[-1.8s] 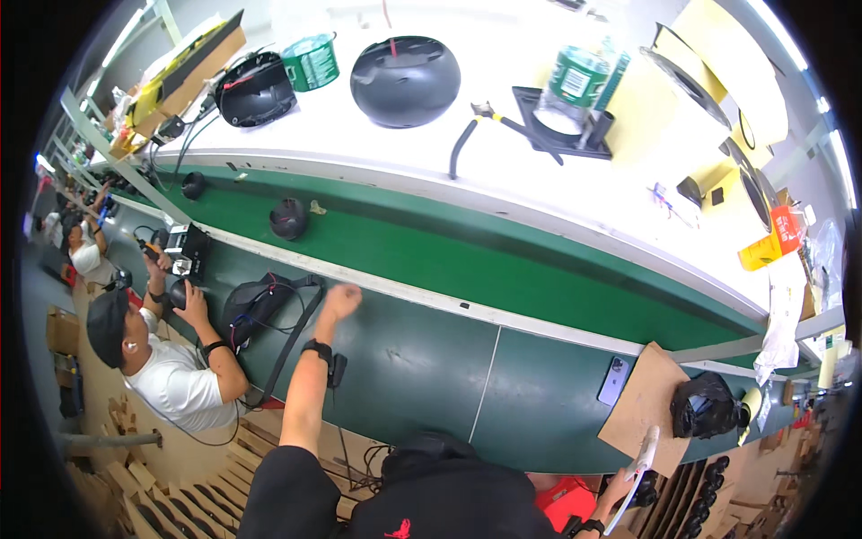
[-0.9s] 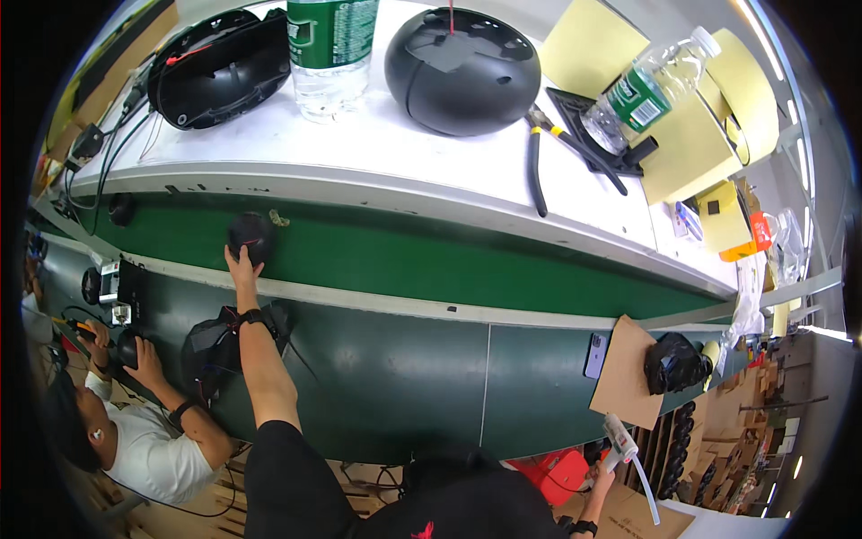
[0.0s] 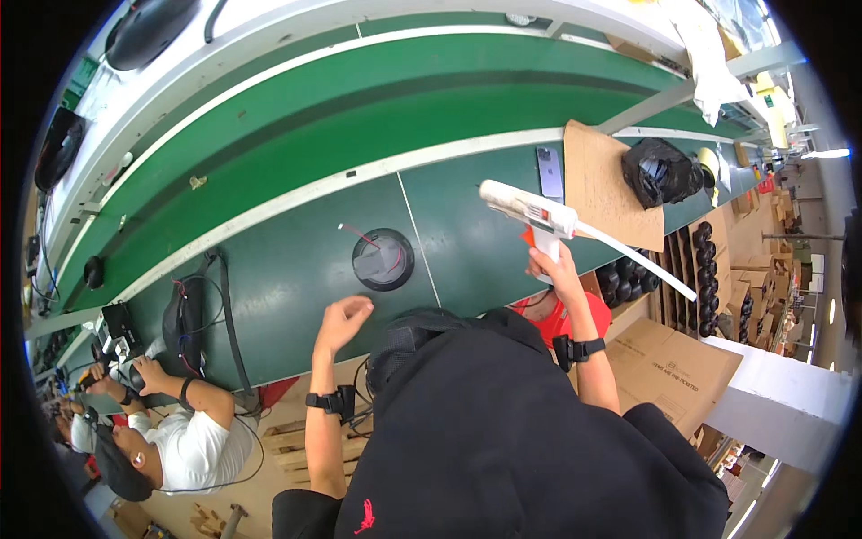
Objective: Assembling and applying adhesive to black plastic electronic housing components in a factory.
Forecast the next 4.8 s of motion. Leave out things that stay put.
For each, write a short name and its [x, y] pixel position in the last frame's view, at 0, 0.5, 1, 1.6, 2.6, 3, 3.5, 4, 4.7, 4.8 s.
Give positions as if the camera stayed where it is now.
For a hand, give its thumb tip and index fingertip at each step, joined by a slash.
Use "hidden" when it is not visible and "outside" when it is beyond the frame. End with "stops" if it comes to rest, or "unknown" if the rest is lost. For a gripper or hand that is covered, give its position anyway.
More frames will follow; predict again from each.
round black plastic housing with red wires: [382, 259] [382, 259] [382, 259] [382, 259] [382, 259] [414, 268] [422, 272] stops
white hot glue gun: [536, 216] [501, 259] [487, 304] [460, 319] [466, 317] [471, 319] [473, 316] [467, 317] [477, 313] [479, 309]
left hand: [368, 305]/[349, 280] [394, 299]/[374, 275] [384, 250]/[384, 243] [396, 241]/[396, 235] [382, 311]/[383, 287] [418, 316]/[385, 269] [404, 299]/[402, 286] [403, 279]/[402, 267] [403, 300]/[406, 283] [401, 297]/[404, 280]
right hand: [533, 252]/[535, 249] [506, 296]/[490, 282] [489, 310]/[483, 305] [469, 323]/[463, 307] [474, 320]/[470, 304] [479, 320]/[475, 306] [485, 316]/[480, 301] stops

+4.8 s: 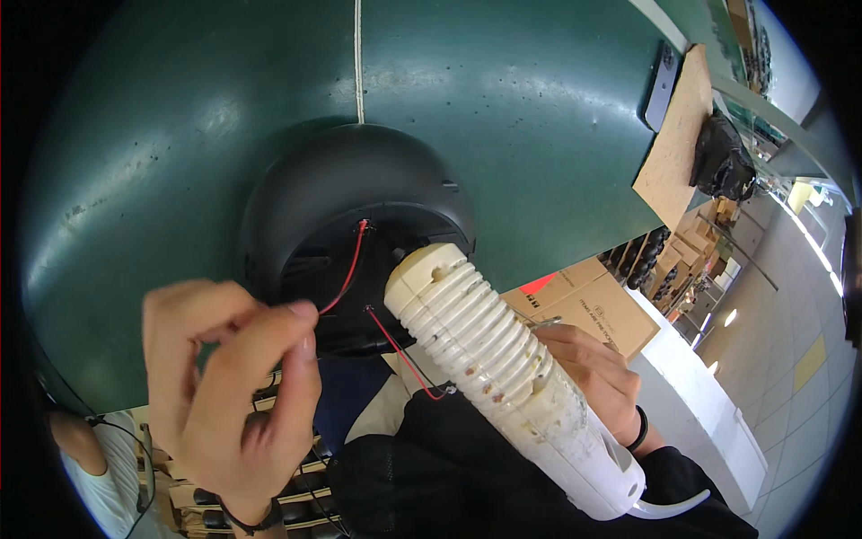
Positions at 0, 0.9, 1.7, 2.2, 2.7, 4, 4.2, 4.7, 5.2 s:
round black plastic housing with red wires: [360, 240] [360, 265] outside outside outside outside outside outside outside
white hot glue gun: [512, 380] [698, 265] [661, 124] hidden hidden [684, 165] stops
left hand: [285, 346]/[290, 310] [367, 309]/[234, 182] [367, 516]/[288, 529] outside outside outside outside outside outside
right hand: [523, 388]/[528, 361] [658, 283]/[667, 261] [629, 120]/[643, 104] [657, 203]/[657, 194] outside outside [398, 537]/outside outside outside

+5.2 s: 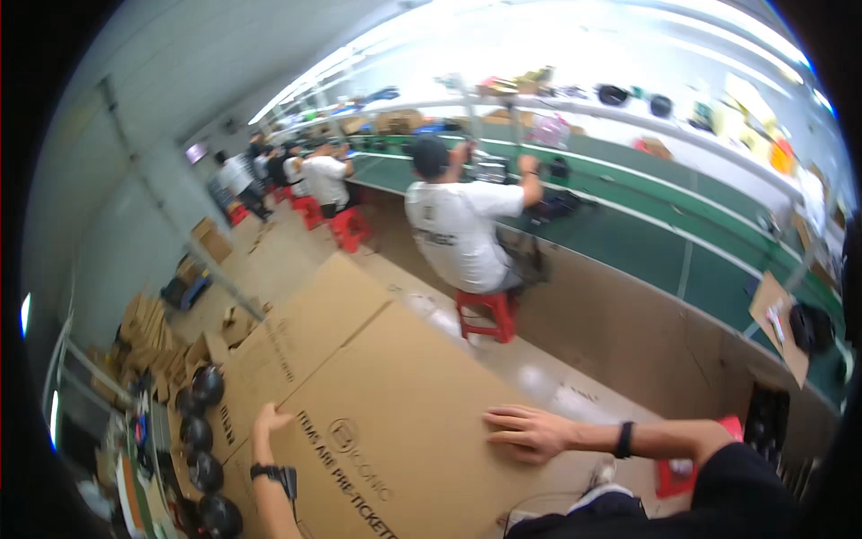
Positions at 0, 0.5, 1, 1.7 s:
left hand: [295, 415]/[282, 407] [498, 419]/[491, 401] [710, 325]/[713, 309] [737, 252]/[735, 254]
right hand: [513, 449]/[494, 436] [661, 372]/[657, 366] [755, 320]/[739, 305] [767, 256]/[743, 242]

